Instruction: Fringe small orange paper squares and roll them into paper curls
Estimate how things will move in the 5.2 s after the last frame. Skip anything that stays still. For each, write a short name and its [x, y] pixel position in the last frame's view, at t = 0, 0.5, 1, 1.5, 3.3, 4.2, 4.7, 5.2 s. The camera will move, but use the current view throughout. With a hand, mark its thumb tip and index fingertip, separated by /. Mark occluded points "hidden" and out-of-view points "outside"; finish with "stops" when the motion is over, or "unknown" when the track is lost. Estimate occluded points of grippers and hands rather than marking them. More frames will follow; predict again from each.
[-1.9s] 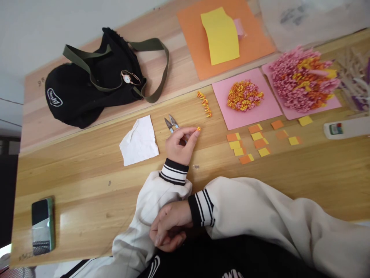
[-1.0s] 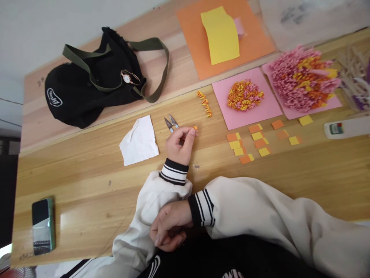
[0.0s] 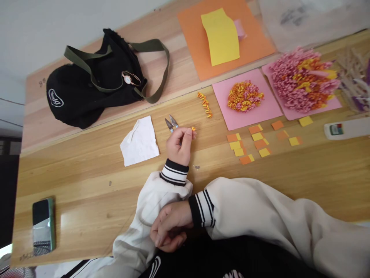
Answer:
small orange paper curl: [194, 129] [192, 129] [192, 129] [191, 131] hidden [200, 132] [204, 137] [206, 138]
left hand: [191, 128]/[194, 136] [191, 128]/[192, 136] [190, 128]/[192, 138] [188, 128]/[190, 140] [189, 125]/[192, 138] [197, 132]/[200, 141] [202, 136]/[202, 144] [205, 137]/[202, 144]

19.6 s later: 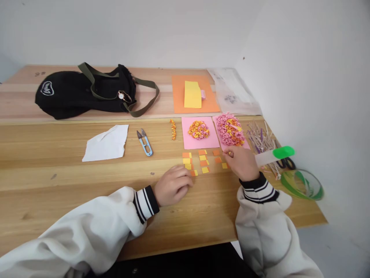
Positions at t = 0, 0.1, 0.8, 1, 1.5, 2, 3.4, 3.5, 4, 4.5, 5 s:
small orange and yellow paper square: [217, 153] [217, 153] [217, 153] [217, 153] [216, 152] [213, 152] [192, 183] [192, 183] [190, 179] [192, 173] [216, 153]
left hand: [186, 183]/[191, 189] [185, 182]/[191, 189] [185, 182]/[190, 189] [186, 182]/[190, 189] [185, 182]/[190, 190] [186, 182]/[190, 189] [190, 181]/[188, 186] [190, 181]/[187, 186] [190, 177]/[187, 182] [190, 174]/[188, 176] [189, 176]/[189, 179]
right hand: [225, 154]/[223, 156] [225, 156]/[223, 159] [217, 157]/[218, 153] [215, 156]/[216, 153] [215, 156]/[218, 154] [216, 150]/[217, 156] [194, 181]/[195, 184] [193, 181]/[195, 183] [191, 177]/[192, 178] [192, 172]/[191, 170] [218, 152]/[216, 151]

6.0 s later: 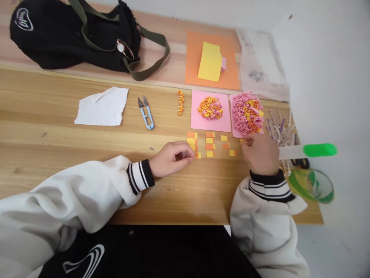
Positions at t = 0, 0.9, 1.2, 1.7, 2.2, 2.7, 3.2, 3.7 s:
small yellow paper square: [243, 142] [245, 142] [245, 141] [223, 144] hidden hidden hidden hidden
left hand: [192, 159]/[192, 161] [192, 158]/[192, 162] [193, 159]/[192, 162] [192, 158]/[192, 162] [194, 160]/[191, 165] [187, 144]/[187, 148] [186, 146]/[184, 148] [191, 144]/[192, 147]
right hand: [244, 143]/[241, 141] [248, 144]/[243, 138] [249, 144]/[243, 139] [223, 151]/[213, 148] [187, 170]/[181, 170] [168, 190]/[168, 188] [161, 189]/[153, 183] [184, 171]/[169, 160]

